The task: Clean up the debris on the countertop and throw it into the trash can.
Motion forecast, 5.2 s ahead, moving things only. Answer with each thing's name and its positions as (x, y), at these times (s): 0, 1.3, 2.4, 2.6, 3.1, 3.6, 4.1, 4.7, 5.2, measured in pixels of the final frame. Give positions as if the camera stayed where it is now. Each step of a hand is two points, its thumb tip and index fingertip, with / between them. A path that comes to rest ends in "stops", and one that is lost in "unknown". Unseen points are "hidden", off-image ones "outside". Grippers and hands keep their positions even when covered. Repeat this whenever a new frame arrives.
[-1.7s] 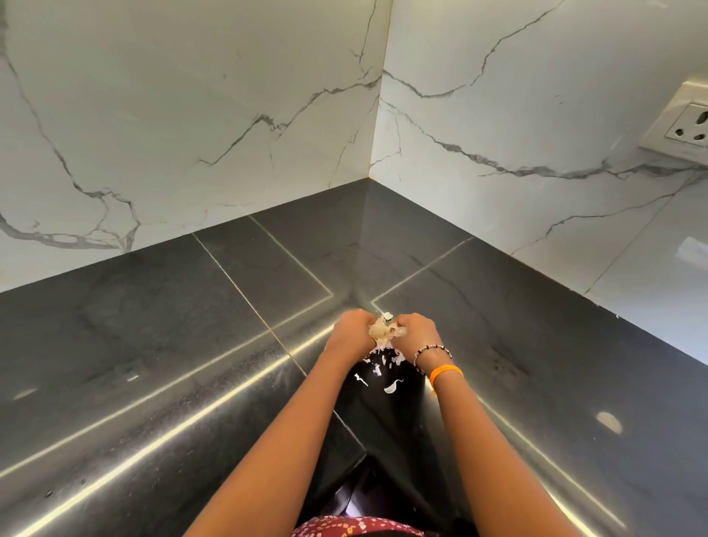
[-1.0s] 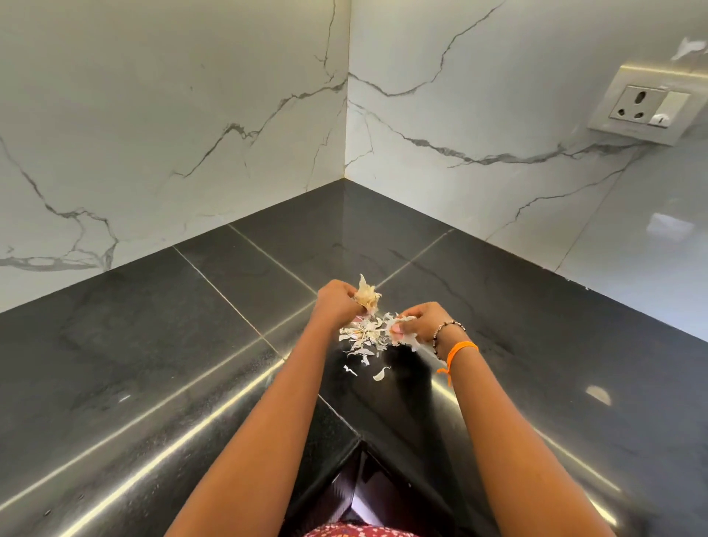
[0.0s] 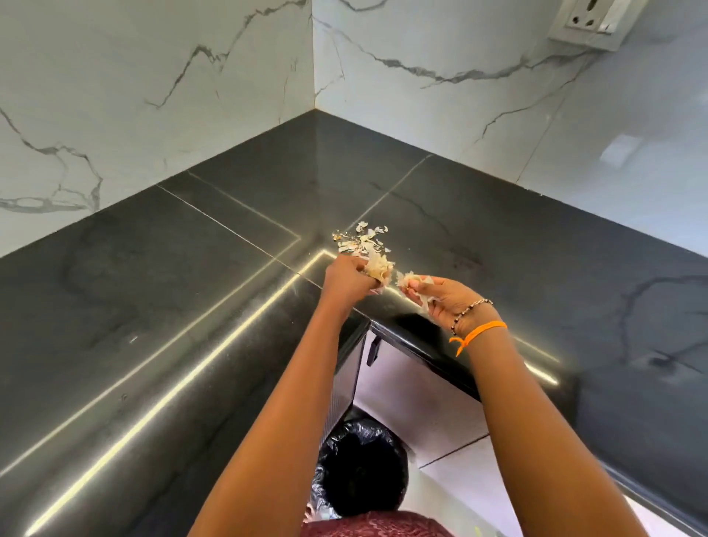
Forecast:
clump of cream garlic peels: (378, 268) (354, 468) (359, 495) (359, 495) (359, 495) hidden hidden hidden hidden
clump of white garlic peels: (416, 287) (377, 479) hidden hidden hidden hidden hidden hidden hidden
left hand: (382, 291)/(373, 288) (354, 484)/(351, 471) (351, 503)/(355, 493) (351, 512)/(358, 499) (332, 451)/(349, 440) (312, 261)/(321, 257) (296, 220)/(308, 221) (295, 199)/(308, 200) (333, 231)/(337, 235)
right hand: (409, 289)/(405, 283) (373, 475)/(371, 477) (383, 483)/(375, 481) (392, 489)/(375, 485) (400, 451)/(377, 447) (355, 308)/(339, 299) (338, 278)/(332, 253) (318, 262)/(323, 232) (366, 262)/(407, 237)

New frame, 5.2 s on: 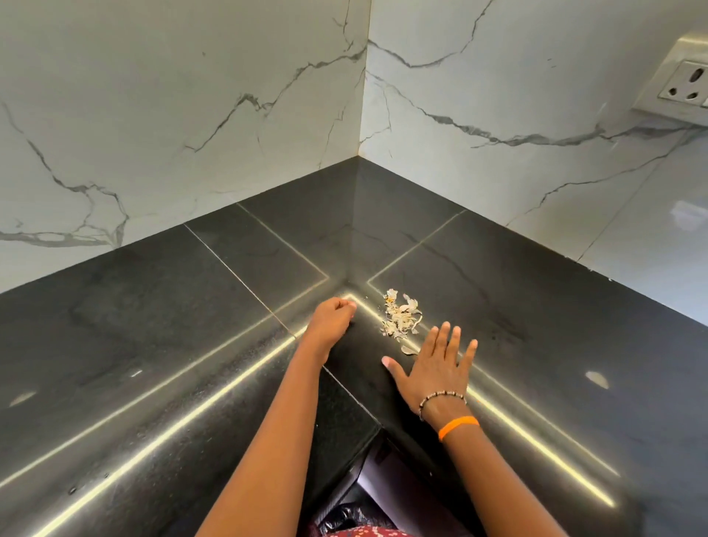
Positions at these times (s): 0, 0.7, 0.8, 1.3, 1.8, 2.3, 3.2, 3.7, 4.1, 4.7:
small pile of garlic peels: (400, 317) (392, 311) (392, 311) (387, 320) (382, 316) (361, 318) (428, 297) (440, 297) (428, 298) (428, 309)
left hand: (353, 303)/(358, 307) (349, 303)/(359, 308) (349, 301)/(357, 307) (349, 303)/(355, 305) (346, 304)/(362, 301) (321, 294)/(342, 289) (411, 349)/(401, 307) (416, 330)/(394, 295) (406, 332)/(399, 310) (376, 310)/(388, 302)
right hand: (386, 348)/(439, 320) (403, 296)/(419, 277) (399, 290)/(414, 274) (400, 337)/(415, 294) (381, 332)/(408, 278) (356, 332)/(352, 317) (419, 302)/(420, 297) (432, 299)/(432, 294) (419, 301)/(418, 295) (423, 311)/(423, 305)

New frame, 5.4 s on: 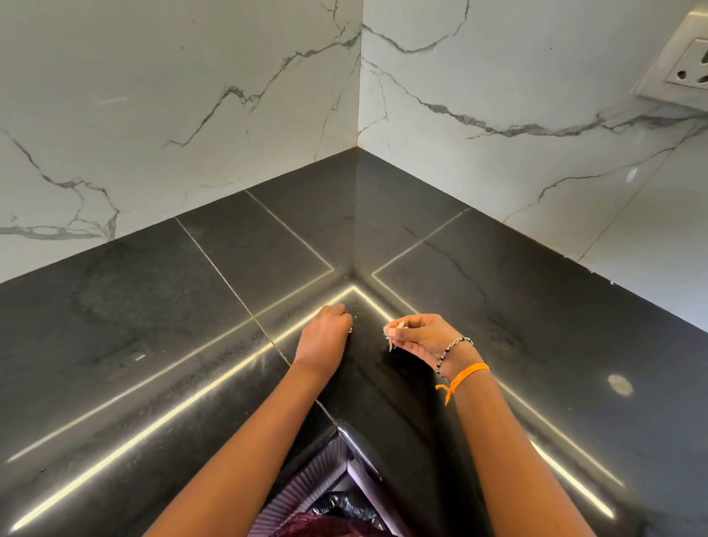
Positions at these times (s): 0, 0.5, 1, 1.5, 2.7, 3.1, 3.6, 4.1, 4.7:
small pile of garlic peels: (393, 333) (385, 373) outside outside hidden hidden hidden hidden hidden
pinch of garlic peel flakes: (350, 328) (340, 344) (316, 534) outside hidden hidden hidden hidden hidden
tiny garlic peel crumbs: hidden (342, 324) (342, 324) (342, 324) (342, 324) (342, 324) (342, 324) (343, 316) (344, 308)
left hand: (340, 326)/(344, 324) (340, 350)/(340, 336) (315, 536)/(319, 511) outside outside outside (307, 403)/(317, 382) (292, 349)/(309, 341) (284, 310)/(296, 300)
right hand: (386, 334)/(386, 328) (381, 373)/(380, 369) outside outside outside outside (310, 405)/(306, 394) (314, 326)/(334, 285) (320, 319)/(359, 288)

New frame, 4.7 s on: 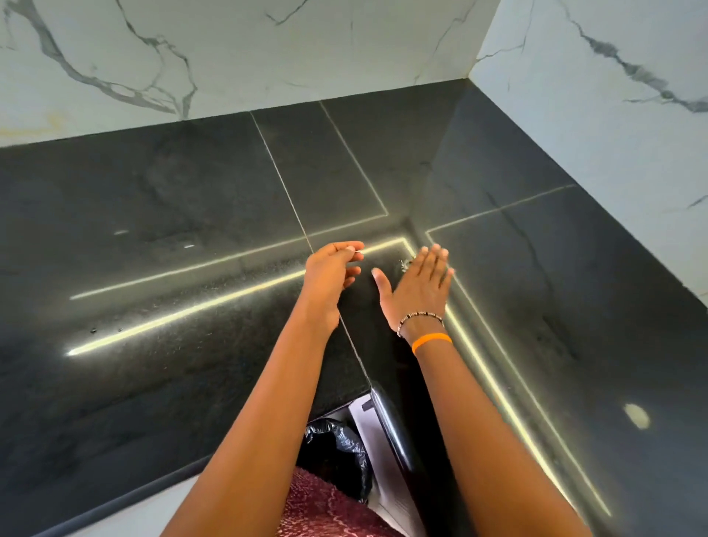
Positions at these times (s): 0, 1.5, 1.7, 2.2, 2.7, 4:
tiny garlic peel crumbs: (407, 266) (386, 271) (380, 265) (373, 262) (342, 281) (321, 285)
left hand: (348, 251)/(365, 243) (312, 234)/(345, 239) (320, 235)/(356, 241) (317, 255)/(354, 249) (330, 248)/(367, 232) (317, 253)/(350, 238)
right hand: (379, 270)/(429, 249) (390, 282)/(401, 244) (385, 311)/(380, 287) (379, 258)/(373, 255) (399, 252)/(393, 245) (381, 267)/(376, 266)

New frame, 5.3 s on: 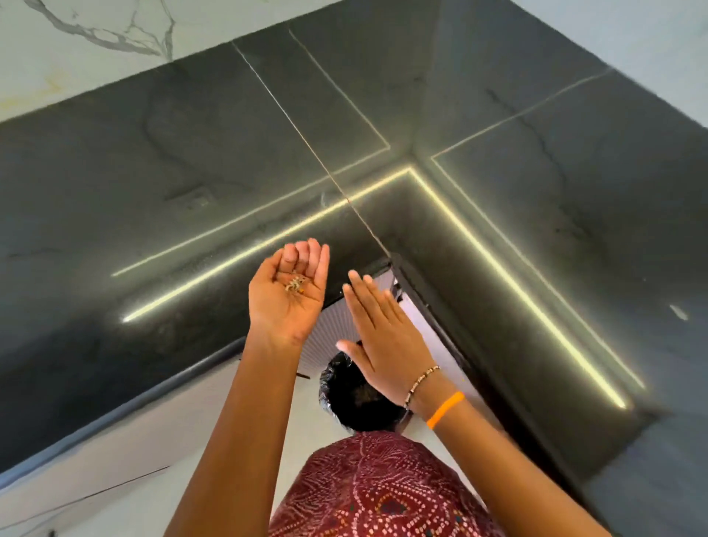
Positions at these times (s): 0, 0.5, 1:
tiny garlic peel crumbs: (294, 285) (328, 423) hidden
left hand: (292, 250)/(301, 249) (334, 394)/(348, 399) (351, 394)/(359, 396)
right hand: (339, 339)/(349, 290) (362, 430)/(357, 414) (377, 418)/(373, 410)

